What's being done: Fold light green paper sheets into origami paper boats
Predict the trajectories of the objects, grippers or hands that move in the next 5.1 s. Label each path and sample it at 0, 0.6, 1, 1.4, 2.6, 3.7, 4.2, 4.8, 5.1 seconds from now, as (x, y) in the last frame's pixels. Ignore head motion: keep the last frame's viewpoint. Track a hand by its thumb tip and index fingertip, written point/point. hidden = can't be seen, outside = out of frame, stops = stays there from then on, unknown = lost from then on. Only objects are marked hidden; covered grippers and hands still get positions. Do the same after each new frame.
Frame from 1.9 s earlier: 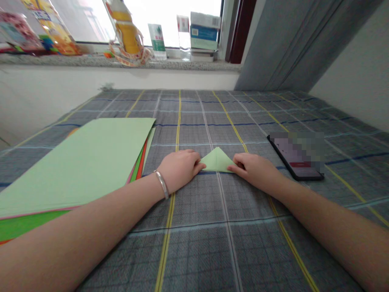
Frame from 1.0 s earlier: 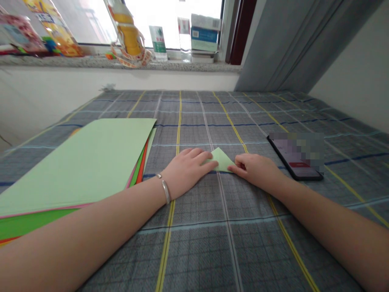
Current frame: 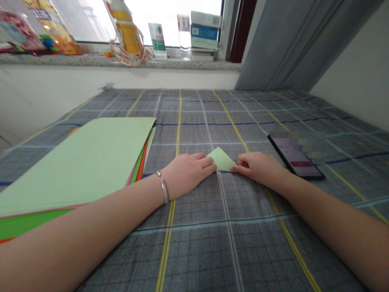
light green folded origami paper: (219, 161) (219, 159) (220, 159) (219, 159) (219, 161) (219, 161) (219, 160) (219, 159) (219, 152)
left hand: (207, 173)/(215, 170) (212, 181)/(226, 171) (214, 182)/(229, 172) (214, 183)/(228, 173) (202, 176)/(205, 173) (193, 171)/(190, 176) (204, 169)/(198, 168) (209, 166)/(212, 152) (212, 159)/(210, 139)
right hand: (231, 167)/(244, 171) (232, 166)/(243, 170) (232, 169)/(228, 149) (236, 168)/(229, 145) (244, 169)/(231, 148) (246, 169)/(229, 151) (239, 172)/(224, 152) (228, 169)/(222, 154) (226, 170)/(219, 154)

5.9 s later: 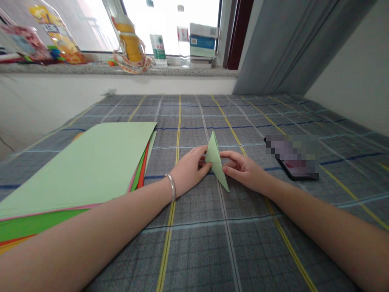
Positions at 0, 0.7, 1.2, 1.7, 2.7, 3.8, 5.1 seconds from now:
light green folded origami paper: (215, 160) (216, 158) (216, 158) (216, 158) (220, 153) (218, 166) (215, 163)
left hand: (210, 164)/(214, 154) (220, 172)/(217, 144) (222, 175)/(216, 139) (221, 177)/(218, 139) (219, 173)/(216, 135) (204, 164)/(224, 150) (213, 167)/(214, 150)
right hand: (222, 169)/(215, 157) (221, 170)/(216, 156) (221, 171)/(215, 157) (222, 173)/(217, 152) (224, 163)/(219, 149) (229, 159)/(217, 153) (220, 169)/(216, 150)

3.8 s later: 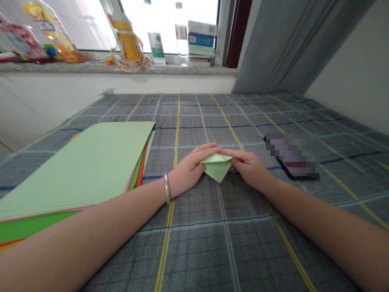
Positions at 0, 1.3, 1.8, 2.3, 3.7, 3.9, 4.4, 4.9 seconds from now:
light green folded origami paper: (217, 165) (214, 163) (212, 161) (214, 160) (216, 161) (213, 163) (216, 159) (217, 157)
left hand: (203, 163)/(224, 150) (212, 167)/(213, 150) (213, 162)/(208, 143) (215, 164)/(210, 142) (212, 154)/(212, 162) (207, 151)/(202, 163) (215, 166)/(214, 164) (211, 157)/(205, 181)
right hand: (228, 159)/(216, 153) (219, 169)/(215, 150) (214, 181)/(220, 141) (215, 175)/(217, 173) (218, 178)/(221, 182) (218, 179)/(221, 180) (220, 174)/(219, 173) (218, 173)/(218, 172)

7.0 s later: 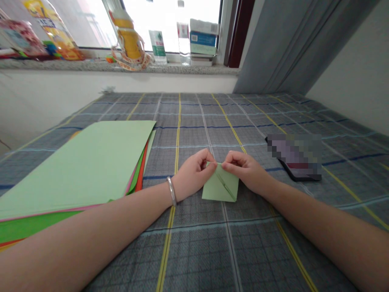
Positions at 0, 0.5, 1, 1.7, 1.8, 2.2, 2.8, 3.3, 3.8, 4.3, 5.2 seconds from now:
light green folded origami paper: (221, 183) (213, 174) (215, 168) (218, 157) (218, 157) (219, 158) (221, 153) (220, 157) (218, 166) (217, 170) (218, 173)
left hand: (217, 164)/(212, 168) (212, 154)/(205, 160) (213, 153)/(209, 156) (219, 162)/(215, 169) (219, 162)/(215, 168) (221, 165)/(218, 168) (215, 165)/(214, 142) (211, 161)/(215, 148) (210, 169)/(220, 161) (209, 173)/(215, 163) (215, 176)/(219, 159)
right hand: (221, 165)/(230, 171) (226, 161)/(234, 165) (224, 161)/(229, 171) (223, 167)/(223, 173) (223, 167)/(223, 172) (228, 156)/(225, 161) (234, 155)/(234, 147) (228, 161)/(224, 149) (226, 171)/(219, 162) (226, 173)/(220, 166) (224, 166)/(226, 152)

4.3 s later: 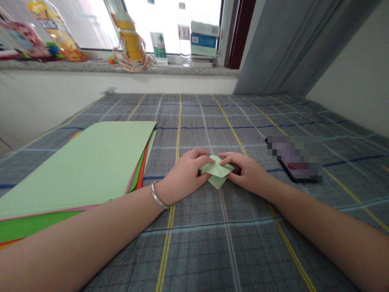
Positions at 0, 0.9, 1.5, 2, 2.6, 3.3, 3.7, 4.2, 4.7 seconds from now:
light green folded origami paper: (217, 170) (218, 173) (218, 160) (218, 161) (218, 159) (217, 152) (216, 158) (219, 170) (222, 166)
left hand: (208, 173)/(215, 163) (215, 177)/(218, 159) (210, 160)/(216, 159) (219, 171)/(219, 172) (220, 173)/(221, 173) (206, 155)/(205, 155) (199, 146)/(199, 146) (199, 154)/(208, 155) (201, 152)/(200, 152)
right hand: (226, 174)/(220, 167) (224, 167)/(226, 153) (228, 165)/(228, 164) (224, 172)/(224, 173) (224, 172)/(224, 174) (232, 161)/(234, 163) (238, 155)/(239, 155) (238, 157)/(235, 161) (245, 153)/(239, 153)

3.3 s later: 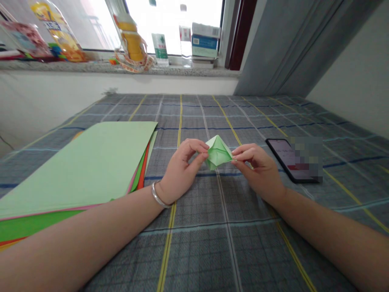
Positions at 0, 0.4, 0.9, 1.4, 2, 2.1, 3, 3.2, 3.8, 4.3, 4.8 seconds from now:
light green folded origami paper: (218, 152) (217, 158) (220, 171) (223, 166) (221, 164) (221, 164) (222, 165) (222, 171) (222, 172) (222, 171) (221, 174)
left hand: (207, 155)/(206, 155) (201, 147)/(200, 146) (201, 154)/(209, 155) (203, 152)/(201, 153) (198, 151)/(193, 158) (198, 152)/(194, 158) (204, 150)/(201, 161) (205, 159)/(201, 168) (220, 181)/(218, 161) (218, 178)/(218, 158) (213, 177)/(216, 159)
right hand: (233, 162)/(235, 164) (239, 156)/(240, 156) (239, 158)/(236, 161) (246, 154)/(240, 153) (237, 160)/(241, 164) (238, 159)/(242, 164) (235, 156)/(238, 165) (232, 163)/(234, 167) (219, 182)/(226, 171) (220, 177)/(224, 169) (227, 176)/(230, 168)

